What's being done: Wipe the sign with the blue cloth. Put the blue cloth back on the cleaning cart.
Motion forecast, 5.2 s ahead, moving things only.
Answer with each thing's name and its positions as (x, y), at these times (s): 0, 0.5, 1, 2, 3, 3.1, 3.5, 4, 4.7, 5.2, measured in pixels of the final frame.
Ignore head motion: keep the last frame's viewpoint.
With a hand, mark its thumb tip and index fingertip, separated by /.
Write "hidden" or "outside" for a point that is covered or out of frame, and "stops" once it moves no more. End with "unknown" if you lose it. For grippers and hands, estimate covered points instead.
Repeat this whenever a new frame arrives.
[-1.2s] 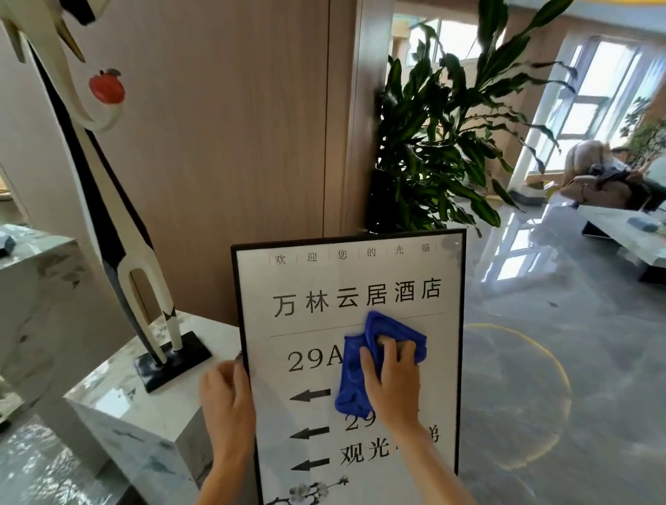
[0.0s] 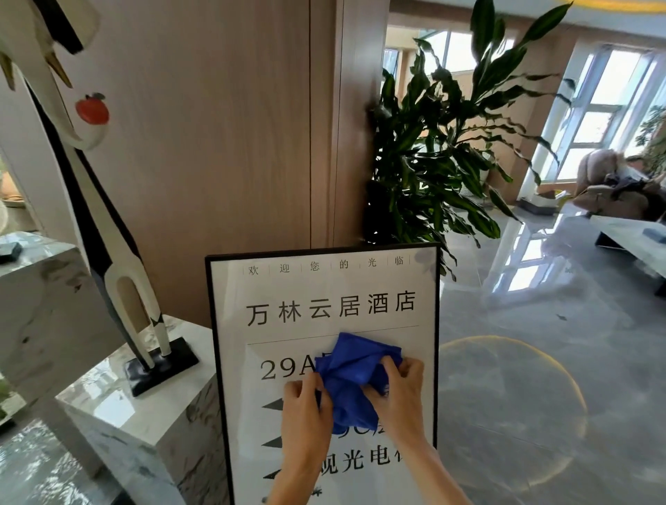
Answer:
blue cleaning cloth: (355, 378) (358, 382) (360, 402) (439, 458) hidden hidden hidden hidden hidden hidden
left hand: (321, 392)/(323, 396) (344, 402)/(338, 367) (331, 427)/(340, 391) (400, 425)/(395, 422) unknown
right hand: (363, 383)/(379, 367) (372, 392)/(376, 367) (386, 410)/(376, 383) (489, 446)/(484, 438) unknown

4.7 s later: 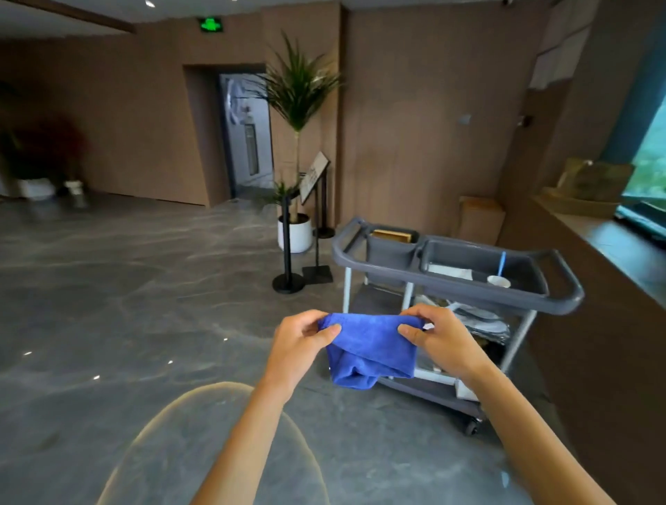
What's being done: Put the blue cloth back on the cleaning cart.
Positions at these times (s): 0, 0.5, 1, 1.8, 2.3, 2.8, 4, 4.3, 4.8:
blue cleaning cloth: (370, 348) (455, 295) (477, 264) (473, 229) (499, 223) (505, 223) (495, 277) stops
left hand: (334, 332)/(336, 332) (427, 282)/(430, 281) (454, 256)/(455, 254) (459, 224)/(460, 223) (487, 219)/(485, 221) (492, 224)/(493, 218) (482, 277)/(484, 274) (483, 281)/(483, 280) (490, 282)/(487, 282)
right hand: (402, 330)/(396, 327) (478, 287)/(474, 283) (496, 263)/(494, 260) (489, 233)/(488, 231) (514, 226)/(512, 223) (517, 228)/(516, 221) (505, 282)/(501, 277) (506, 287)/(504, 284) (497, 286)/(499, 280)

